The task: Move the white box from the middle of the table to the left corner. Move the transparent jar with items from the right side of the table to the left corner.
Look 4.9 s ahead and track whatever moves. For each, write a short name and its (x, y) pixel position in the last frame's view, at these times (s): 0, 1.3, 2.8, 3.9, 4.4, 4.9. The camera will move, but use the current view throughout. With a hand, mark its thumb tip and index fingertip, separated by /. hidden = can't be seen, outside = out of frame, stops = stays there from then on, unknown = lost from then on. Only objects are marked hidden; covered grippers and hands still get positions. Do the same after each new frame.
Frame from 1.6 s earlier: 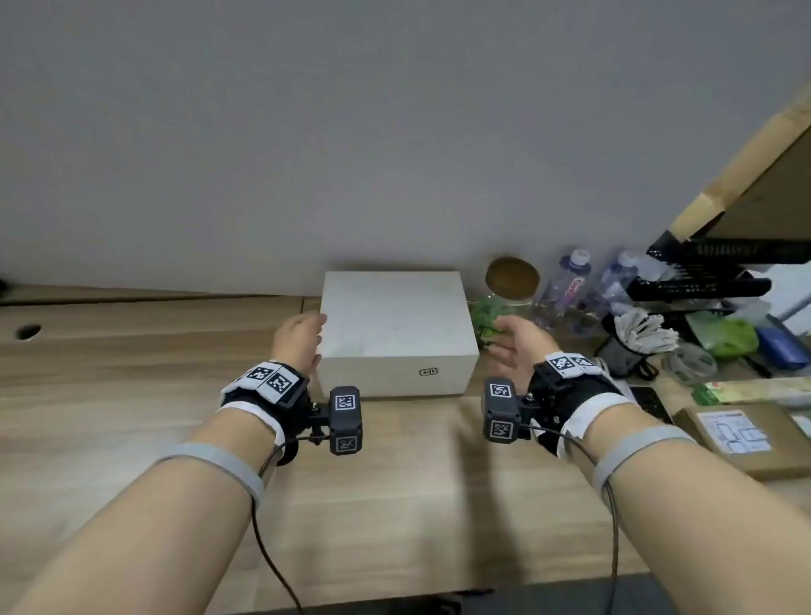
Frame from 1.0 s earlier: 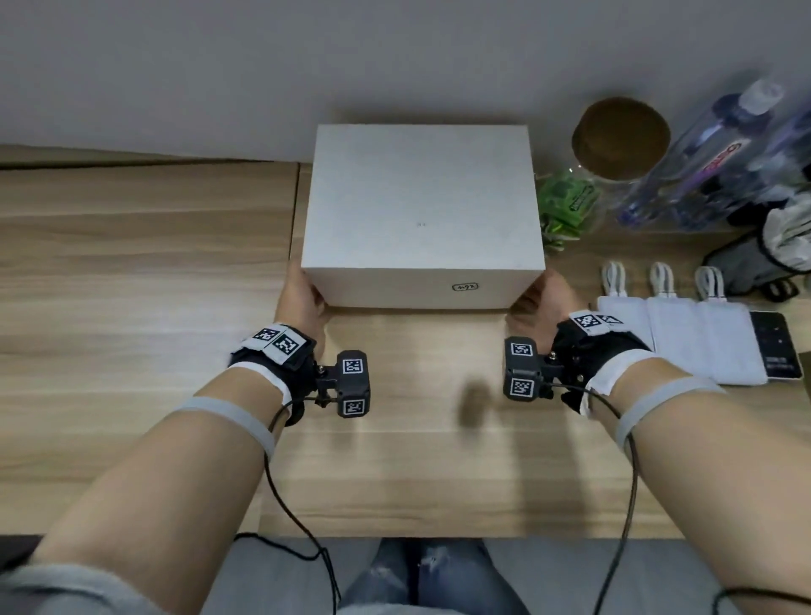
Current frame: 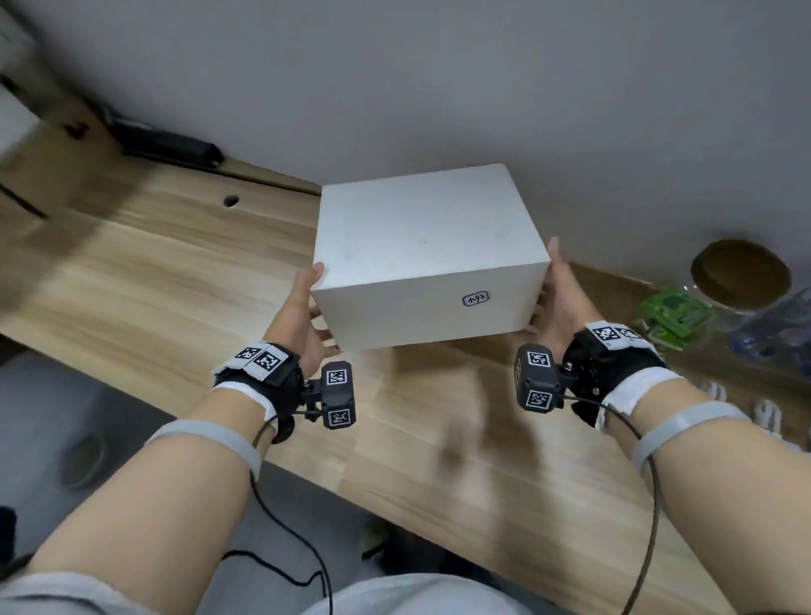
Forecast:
white box: (428, 256) (70, 217) (87, 146) hidden hidden hidden
left hand: (326, 269)/(344, 286) outside (47, 166)/(67, 170) (293, 296)/(325, 295) (557, 340)/(582, 338) (742, 312)/(703, 262)
right hand: (550, 237)/(512, 267) (126, 210)/(137, 226) (106, 169)/(117, 169) (393, 432)/(416, 405) (698, 514)/(694, 481) outside/(793, 421)

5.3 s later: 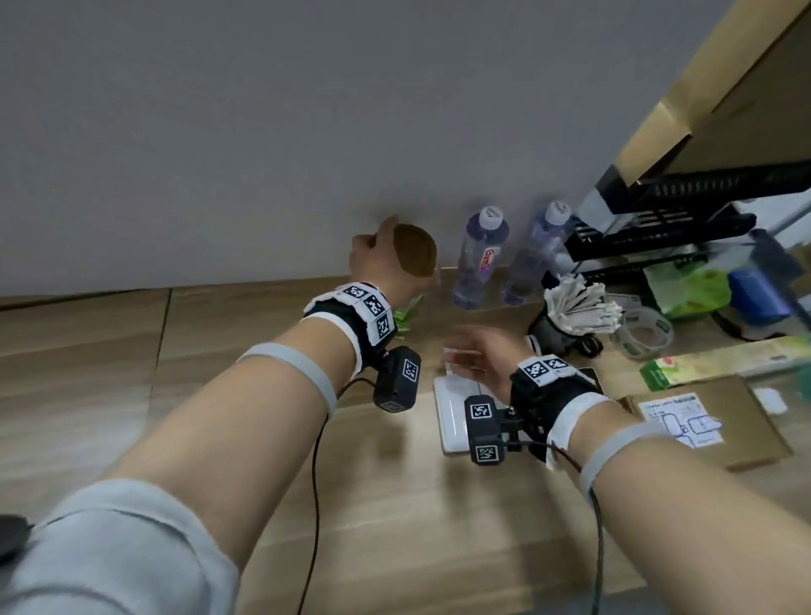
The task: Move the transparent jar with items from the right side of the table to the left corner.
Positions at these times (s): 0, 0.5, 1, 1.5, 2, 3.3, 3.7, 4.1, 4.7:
clear jar with wooden lid: (411, 273) (389, 303) (218, 416) outside outside outside outside outside outside
left hand: (441, 275)/(393, 219) (395, 281)/(334, 256) (129, 429)/(99, 410) outside outside outside outside outside outside
right hand: (466, 338)/(451, 330) (432, 307)/(420, 325) (257, 365)/(238, 401) outside outside outside outside outside outside

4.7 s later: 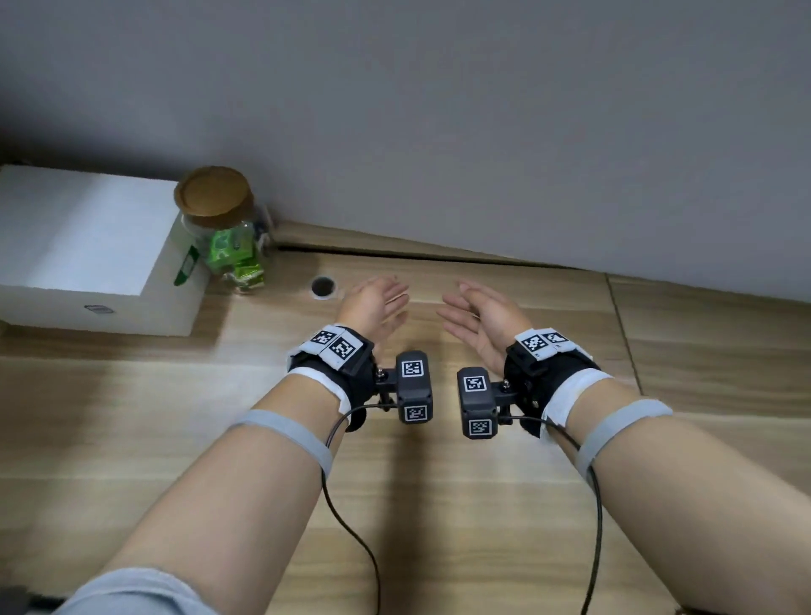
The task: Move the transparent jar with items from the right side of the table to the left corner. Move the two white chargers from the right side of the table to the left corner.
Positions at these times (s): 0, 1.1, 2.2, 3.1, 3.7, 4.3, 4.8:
white charger with loop cable: hidden outside outside outside (808, 535) (526, 542) (296, 477)
left hand: (392, 281)/(399, 281) outside outside outside outside outside outside
right hand: (460, 291)/(456, 284) outside outside outside outside/(792, 521) (547, 589)/(515, 522) (288, 505)/(296, 461)

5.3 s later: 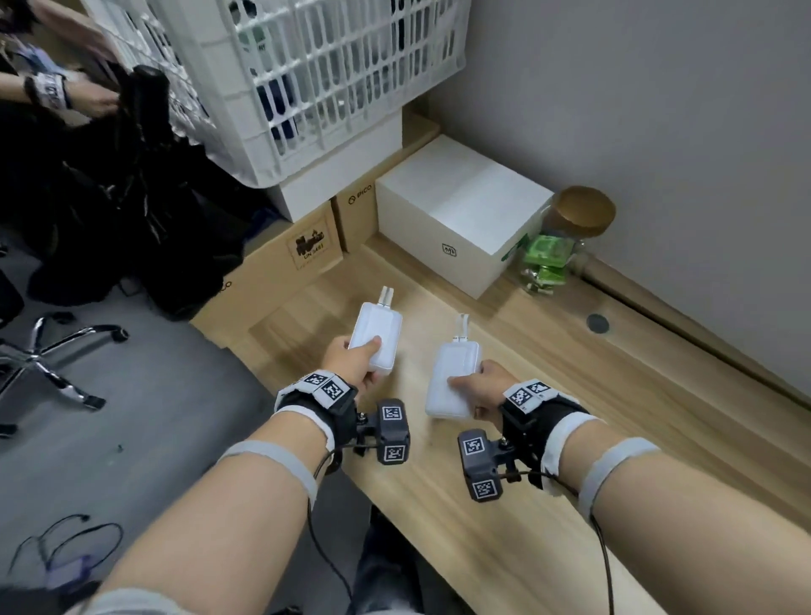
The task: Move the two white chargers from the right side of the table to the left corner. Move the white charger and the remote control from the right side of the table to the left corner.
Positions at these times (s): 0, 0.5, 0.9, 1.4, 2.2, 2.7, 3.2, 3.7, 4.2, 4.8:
white charger with loop cable: (375, 336) (362, 288) (350, 262) stops
white charger with loop cable: (452, 379) (409, 321) (378, 288) (378, 284) hidden hidden hidden hidden hidden hidden
left hand: (377, 342)/(370, 347) (354, 295)/(345, 294) (341, 277)/(345, 272) (354, 288)/(357, 291) outside unknown
right hand: (443, 380)/(455, 376) (405, 320)/(410, 326) (380, 286)/(382, 286) (384, 288)/(386, 283) outside unknown

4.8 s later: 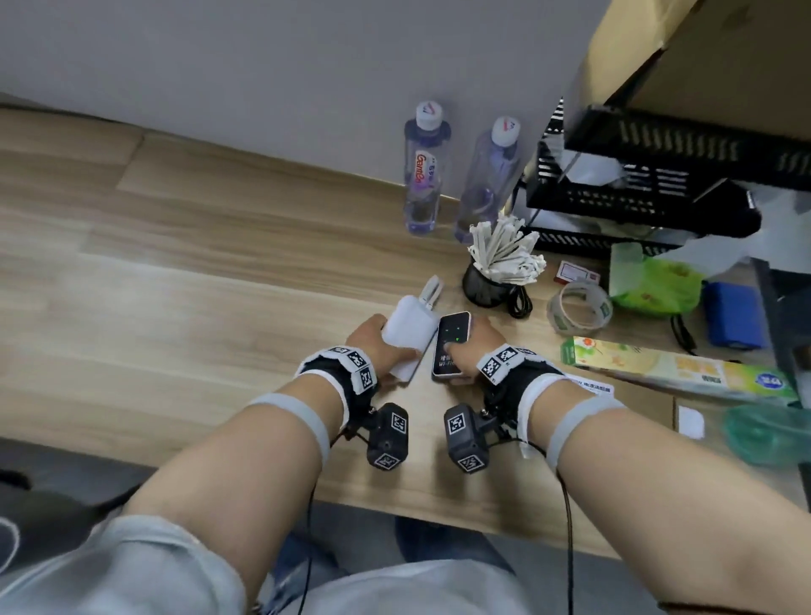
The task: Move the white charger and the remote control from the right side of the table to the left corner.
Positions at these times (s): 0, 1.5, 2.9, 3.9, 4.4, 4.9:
white charger with loop cable: (408, 336) outside outside outside outside outside
small black remote control: (451, 345) outside outside outside outside outside
left hand: (419, 353)/(391, 334) outside outside outside outside outside
right hand: (442, 343)/(453, 342) outside outside outside outside outside

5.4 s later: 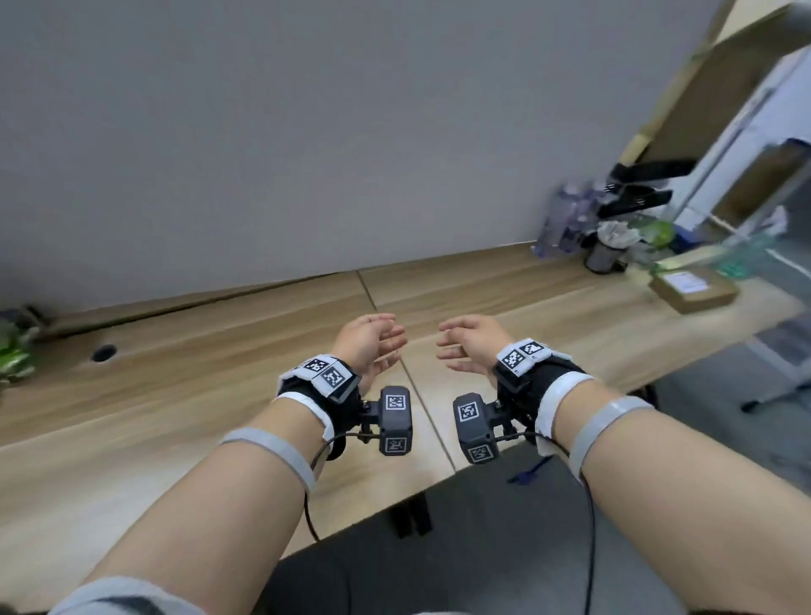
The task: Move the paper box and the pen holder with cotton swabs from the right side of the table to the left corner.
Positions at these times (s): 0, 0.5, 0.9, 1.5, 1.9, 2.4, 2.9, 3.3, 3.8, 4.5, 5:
flat brown cardboard box with label: (693, 288) (693, 288) (693, 288) (693, 288) (693, 288) (677, 279) (623, 280) (589, 293) (580, 299) (561, 339) (470, 447)
black pen holder with cotton swabs: (610, 247) (610, 247) (610, 247) (610, 247) (610, 247) (610, 247) (610, 247) (593, 244) (591, 246) (549, 275) (478, 337)
left hand: (386, 326)/(394, 319) (640, 299)/(649, 295) (677, 264)/(683, 262) (673, 257)/(672, 258) (664, 272)/(661, 275) (671, 270)/(646, 289) (615, 267)/(593, 283) (575, 282)/(564, 294) (572, 282)/(547, 307) (561, 343)/(557, 370) (480, 490)/(445, 506)
right hand: (446, 333)/(435, 330) (711, 339)/(695, 336) (747, 294)/(734, 294) (742, 282)/(741, 284) (728, 273)/(721, 279) (700, 271)/(699, 278) (640, 259)/(632, 256) (596, 259)/(588, 247) (591, 255)/(581, 245) (562, 292)/(531, 272) (490, 363)/(458, 336)

